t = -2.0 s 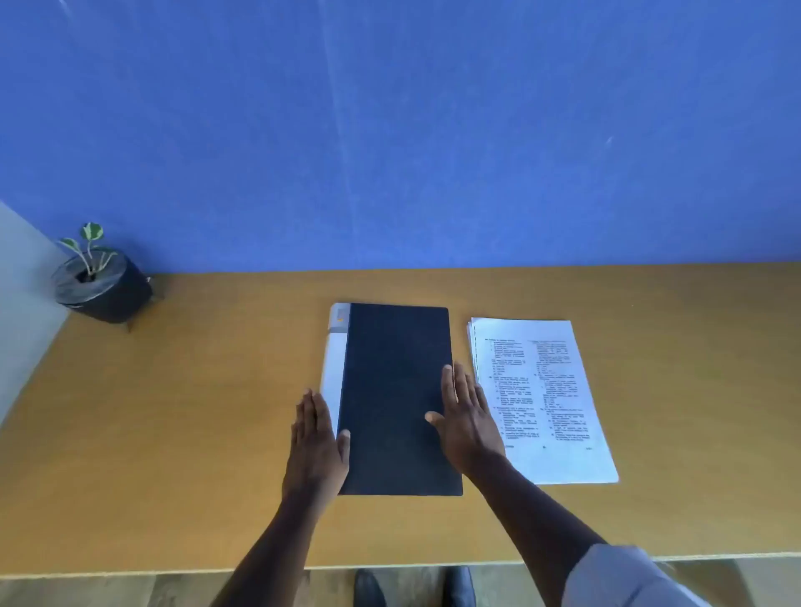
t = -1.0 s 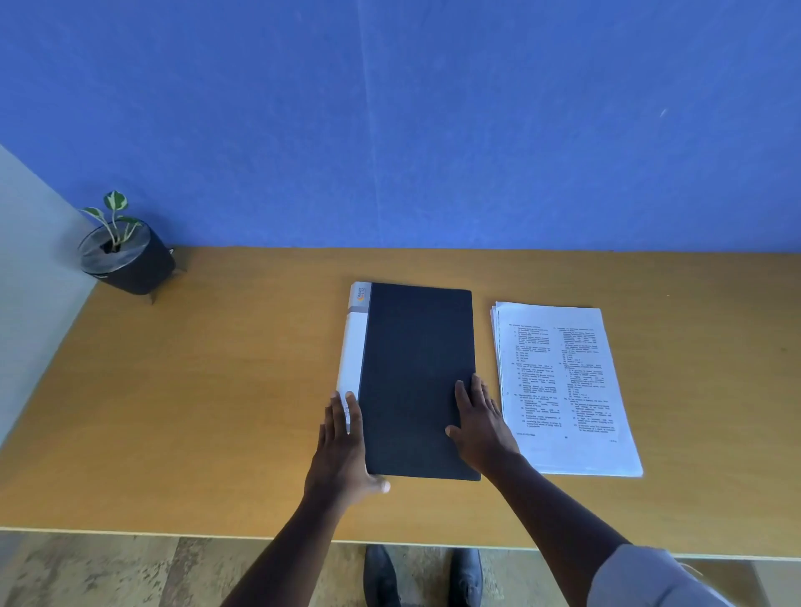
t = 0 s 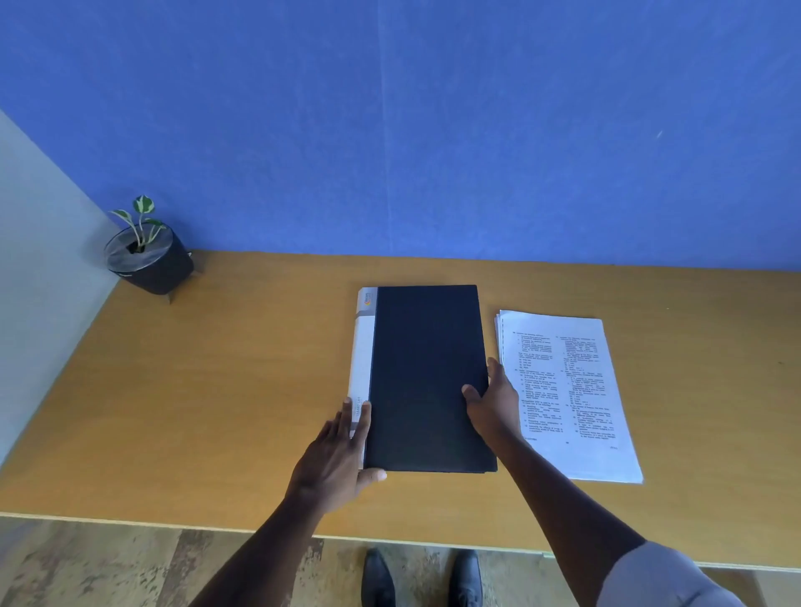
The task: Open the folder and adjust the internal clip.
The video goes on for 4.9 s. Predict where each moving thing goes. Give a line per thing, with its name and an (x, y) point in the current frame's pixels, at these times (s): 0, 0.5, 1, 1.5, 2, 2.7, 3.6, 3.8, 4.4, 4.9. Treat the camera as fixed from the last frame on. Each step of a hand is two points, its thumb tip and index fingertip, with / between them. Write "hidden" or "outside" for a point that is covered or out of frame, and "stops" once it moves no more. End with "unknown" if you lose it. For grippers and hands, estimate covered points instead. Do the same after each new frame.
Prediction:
black clip folder: (421, 378) (414, 375) (401, 394) (383, 406) (337, 383) (342, 379) (348, 373) stops
left hand: (389, 467)/(365, 400) (438, 356)/(439, 312) (410, 319)/(418, 299) (339, 328)/(334, 314) (226, 333)/(238, 308) (231, 375)/(208, 342) (328, 378)/(324, 358) (354, 383)/(339, 354) (364, 389)/(340, 347) (353, 369)/(348, 357)
right hand: (469, 387)/(484, 364) (464, 349)/(469, 334) (426, 336)/(407, 320) (353, 337)/(334, 336) (367, 371)/(372, 362) (411, 411)/(433, 378) stops

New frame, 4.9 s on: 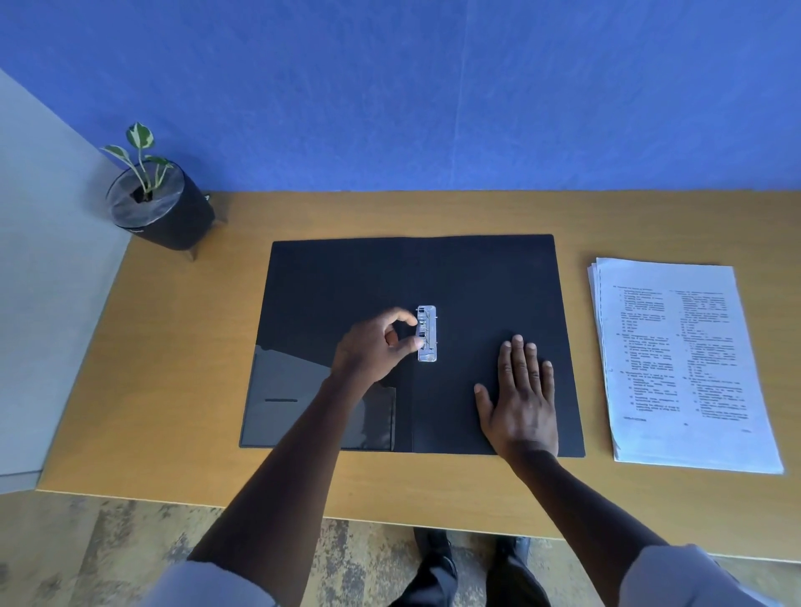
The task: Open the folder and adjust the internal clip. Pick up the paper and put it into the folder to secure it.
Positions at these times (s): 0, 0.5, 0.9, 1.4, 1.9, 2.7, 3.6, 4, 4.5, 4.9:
left hand: (419, 339)/(411, 324) (413, 282)/(409, 287) (410, 285)/(414, 283) (409, 297)/(408, 267) (424, 350)/(424, 315) (594, 382)/(574, 341) (635, 350)/(616, 353) (647, 345)/(637, 353) (631, 344)/(629, 339) (632, 350)/(629, 340)
right hand: (484, 382)/(513, 347) (484, 381)/(512, 347) (483, 380)/(511, 346) (483, 381)/(511, 346) (483, 382)/(511, 344) (654, 382)/(687, 337) (738, 386)/(748, 364) stops

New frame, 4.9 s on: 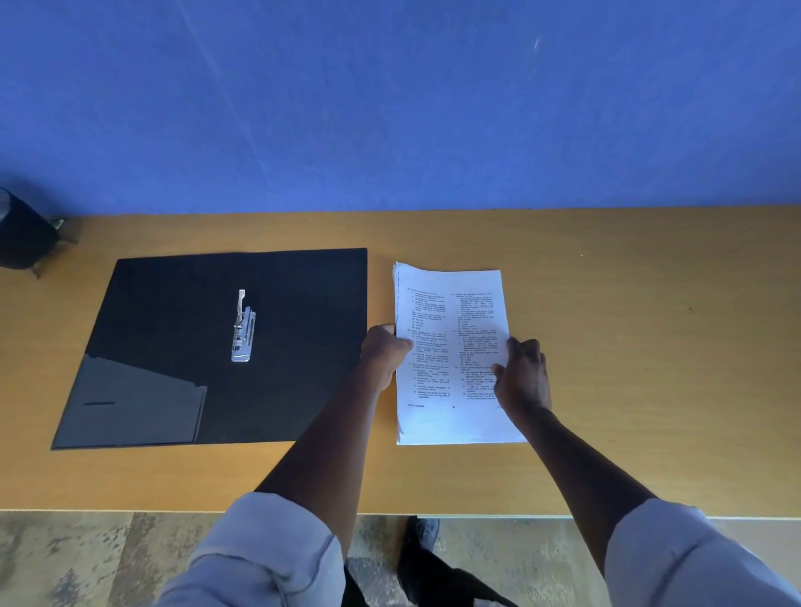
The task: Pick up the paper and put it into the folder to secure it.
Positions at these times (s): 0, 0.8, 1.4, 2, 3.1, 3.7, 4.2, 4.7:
stack of printed white paper: (454, 353) (415, 339) (351, 282) (348, 292) (340, 292) (331, 307) (318, 335) (316, 339)
left hand: (408, 343)/(412, 335) (362, 331)/(370, 318) (278, 296)/(289, 288) (265, 310)/(270, 318) (261, 319)/(252, 338) (261, 319)/(251, 334) (244, 342)/(252, 333) (214, 345)/(221, 329)
right hand: (500, 371)/(509, 350) (455, 352)/(465, 329) (407, 299)/(406, 278) (416, 308)/(407, 291) (409, 316)/(399, 321) (394, 312)/(390, 305) (375, 328)/(370, 322) (369, 340)/(366, 333)

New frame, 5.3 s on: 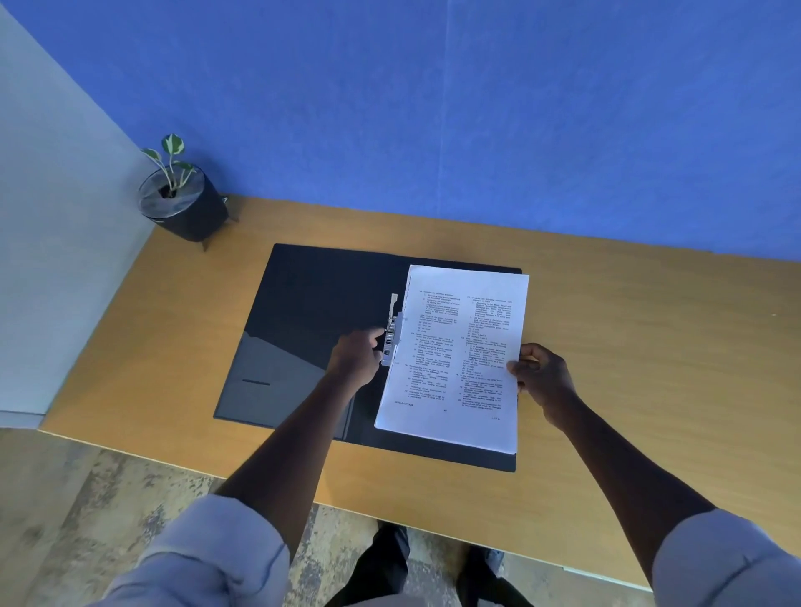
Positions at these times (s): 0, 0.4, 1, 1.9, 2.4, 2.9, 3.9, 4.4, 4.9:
left hand: (375, 351)/(381, 328) (375, 351)/(382, 327) (375, 351)/(381, 326) (366, 359)/(374, 352) (370, 371)/(379, 362) (370, 386)/(380, 381) (394, 424)/(372, 371) (401, 439)/(374, 371) (403, 432)/(369, 370)
right hand: (510, 366)/(510, 359) (505, 360)/(504, 353) (507, 360)/(507, 354) (504, 361)/(511, 347) (513, 365)/(505, 353) (516, 398)/(514, 393) (520, 367)/(515, 349) (482, 290)/(476, 268) (474, 283)/(462, 268)

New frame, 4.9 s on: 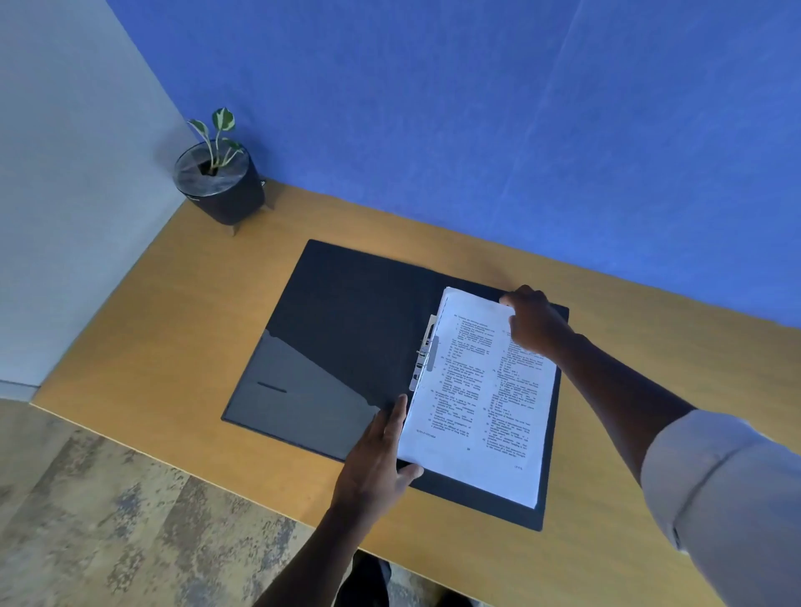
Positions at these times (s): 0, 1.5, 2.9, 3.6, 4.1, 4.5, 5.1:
left hand: (425, 468)/(399, 396) (420, 470)/(411, 402) (415, 328)/(430, 315) (422, 354)/(415, 348) (420, 384)/(404, 331) stops
right hand: (518, 316)/(505, 296) (572, 415)/(557, 396) (462, 391)/(497, 359) stops

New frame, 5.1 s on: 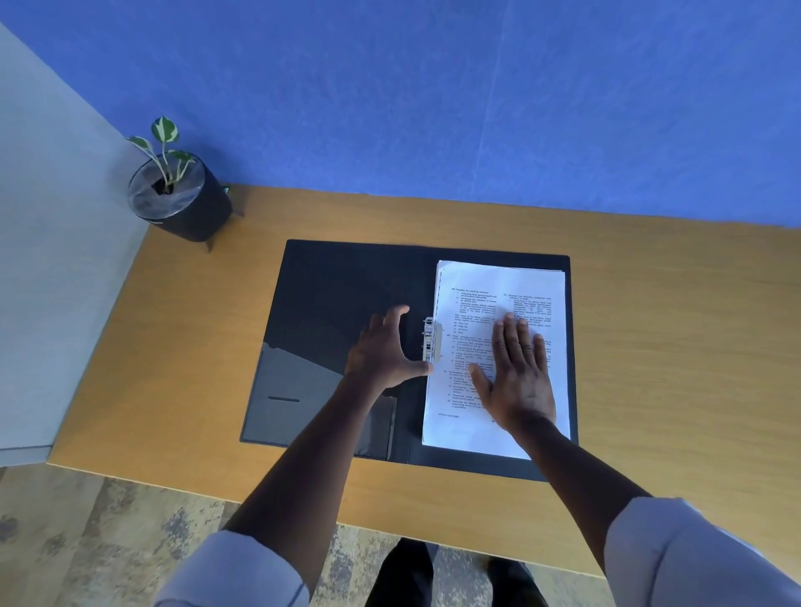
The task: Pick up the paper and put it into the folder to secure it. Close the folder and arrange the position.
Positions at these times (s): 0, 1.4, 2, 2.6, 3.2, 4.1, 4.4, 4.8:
black clip folder: (416, 354) (416, 354) (416, 354) (413, 357) (408, 359) (486, 351) (495, 356) (491, 360)
left hand: (431, 370)/(405, 309) (340, 393)/(301, 396) (300, 376)/(256, 366) (269, 355)/(243, 365) (261, 268)/(262, 260) (527, 426)/(485, 334) (590, 431)/(527, 347) (597, 432)/(547, 366)
right hand: (476, 363)/(505, 324) (475, 364)/(503, 321) (475, 364)/(503, 322) (476, 363)/(503, 322) (477, 363)/(504, 322) (523, 367)/(544, 325) (572, 373)/(587, 331) (599, 380)/(621, 336)

